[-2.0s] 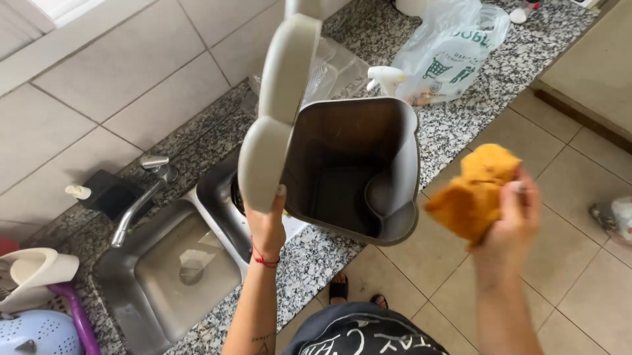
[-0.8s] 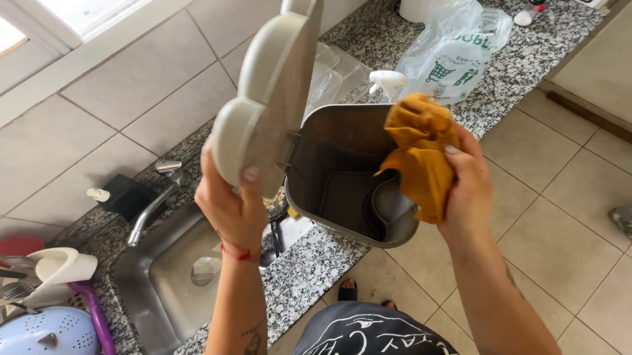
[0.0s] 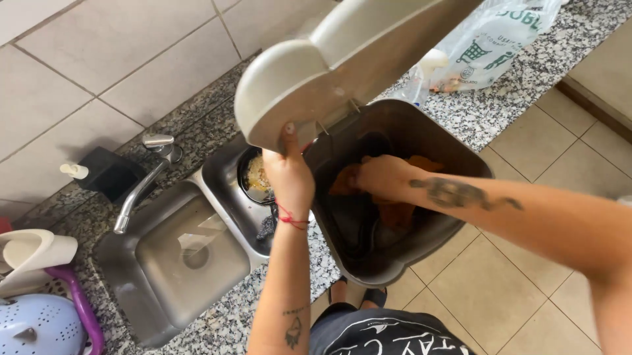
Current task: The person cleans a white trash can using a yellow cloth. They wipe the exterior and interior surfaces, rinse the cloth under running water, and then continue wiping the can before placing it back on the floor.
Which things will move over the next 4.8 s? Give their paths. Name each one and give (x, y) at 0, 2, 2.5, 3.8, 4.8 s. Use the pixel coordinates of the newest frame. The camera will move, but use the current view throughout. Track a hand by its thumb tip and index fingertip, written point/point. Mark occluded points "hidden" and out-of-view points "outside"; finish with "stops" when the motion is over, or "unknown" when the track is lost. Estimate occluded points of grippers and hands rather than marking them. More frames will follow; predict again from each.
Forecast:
gray pedal trash can with white lid: (385, 192) (395, 197) (394, 192) (419, 180) (376, 210)
yellow cloth: (395, 192) (375, 195) (428, 183) (514, 182) (410, 192)
left hand: (288, 121)/(291, 118) (296, 123)/(290, 123) (286, 125)/(277, 124) (242, 192)/(207, 146) (293, 280)/(294, 262)
right hand: (377, 185)/(358, 183) (384, 188)/(389, 193) (432, 186)/(431, 191) (592, 207)/(566, 197) (430, 206)/(406, 186)

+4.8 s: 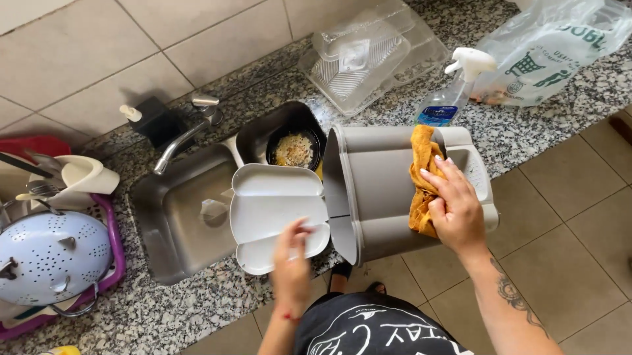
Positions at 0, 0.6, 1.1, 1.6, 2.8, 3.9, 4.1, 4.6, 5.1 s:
gray pedal trash can with white lid: (390, 192) (406, 191) (418, 182) (417, 182) (401, 189) (397, 207) (404, 205) (407, 197) (395, 193)
yellow cloth: (426, 180) (377, 137) (395, 178) (403, 193) (494, 253) (459, 234) (560, 242) (408, 237) (416, 176)
left hand: (301, 238)/(305, 224) (362, 222)/(361, 231) (365, 212)/(362, 225) (361, 208)/(364, 219) (349, 217)/(350, 234) (340, 220)/(344, 232) (349, 220)/(353, 230) (358, 218)/(362, 225) (356, 217)/(360, 223)
right hand: (443, 198)/(424, 174) (379, 140)/(379, 116) (397, 194)/(397, 170) (414, 225)/(404, 201) (515, 256)/(512, 231) (460, 226)/(462, 239) outside/(572, 226) (396, 244)/(397, 217) (414, 177)/(408, 175)

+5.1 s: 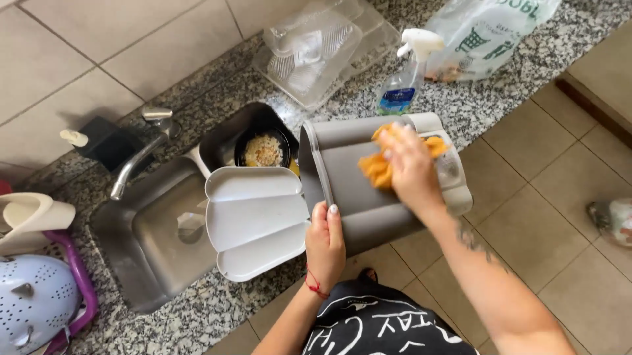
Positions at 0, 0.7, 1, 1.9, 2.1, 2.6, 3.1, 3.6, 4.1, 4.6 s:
gray pedal trash can with white lid: (367, 182) (375, 185) (375, 187) (374, 191) (374, 188) (379, 168) (381, 169) (372, 153) (363, 149) (361, 155)
yellow cloth: (385, 163) (353, 155) (424, 141) (444, 150) (449, 142) (489, 170) (462, 183) (405, 232) (390, 219) (373, 244)
left hand: (332, 212)/(337, 217) (334, 216)/(334, 225) (332, 214)/(337, 220) (328, 215)/(335, 221) (325, 214)/(332, 217) (336, 194)/(341, 194) (344, 198)/(349, 200) (321, 172)/(328, 184) (320, 169)/(325, 181) (313, 176)/(319, 182)
right hand: (383, 163)/(377, 162) (346, 150)/(344, 125) (428, 126)/(425, 109) (435, 145)/(435, 129) (441, 140)/(443, 125) (501, 162)/(497, 153) (433, 203)/(442, 179) (404, 242)/(402, 225) (396, 229)/(395, 210) (379, 251)/(371, 248)

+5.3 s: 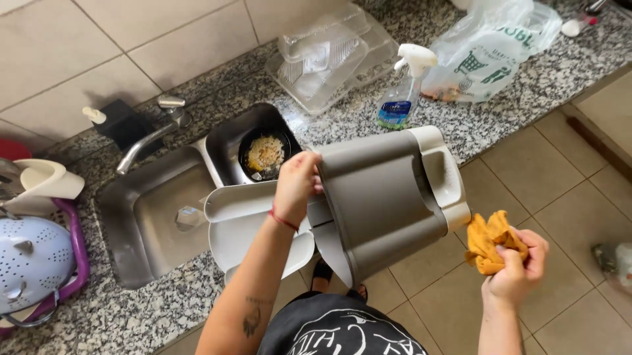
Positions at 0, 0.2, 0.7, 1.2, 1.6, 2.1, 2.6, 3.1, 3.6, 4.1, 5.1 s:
gray pedal trash can with white lid: (375, 202) (374, 185) (356, 183) (359, 184) (351, 179) (353, 186) (359, 182) (444, 194) (565, 311) outside outside
yellow cloth: (493, 243) (497, 224) (362, 176) (313, 158) (359, 192) (394, 138) (406, 168) (521, 280) outside outside outside
left hand: (319, 154)/(314, 163) (340, 192)/(347, 179) (351, 245)/(337, 246) (350, 247)/(334, 246) (346, 242)/(336, 238) (349, 244)/(340, 244) (348, 242)/(339, 241) (477, 265)/(461, 249) outside/(594, 345) (543, 198)/(533, 193) outside
right hand: (502, 247)/(512, 238) (505, 237)/(515, 219) (364, 186)/(351, 180) (302, 164)/(295, 157) (368, 211)/(348, 191) (370, 133)/(365, 129) (409, 182)/(399, 169) (499, 277)/(529, 233) (628, 354)/outside outside outside

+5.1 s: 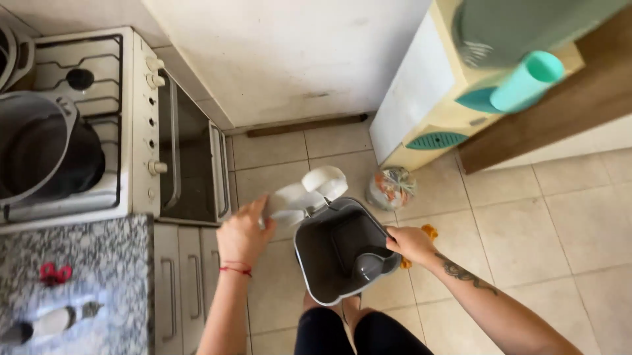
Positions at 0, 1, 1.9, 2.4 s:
gray pedal trash can with white lid: (343, 247) (339, 110) (343, 107) (336, 115)
yellow cloth: (423, 240) (337, 152) (340, 118) (350, 108)
left hand: (268, 224)/(267, 199) (325, 101)/(330, 91) (306, 110)/(305, 107) (289, 137)/(288, 125)
right hand: (386, 241)/(391, 239) (336, 142)/(338, 146) (345, 107)/(344, 109) (355, 96)/(355, 100)

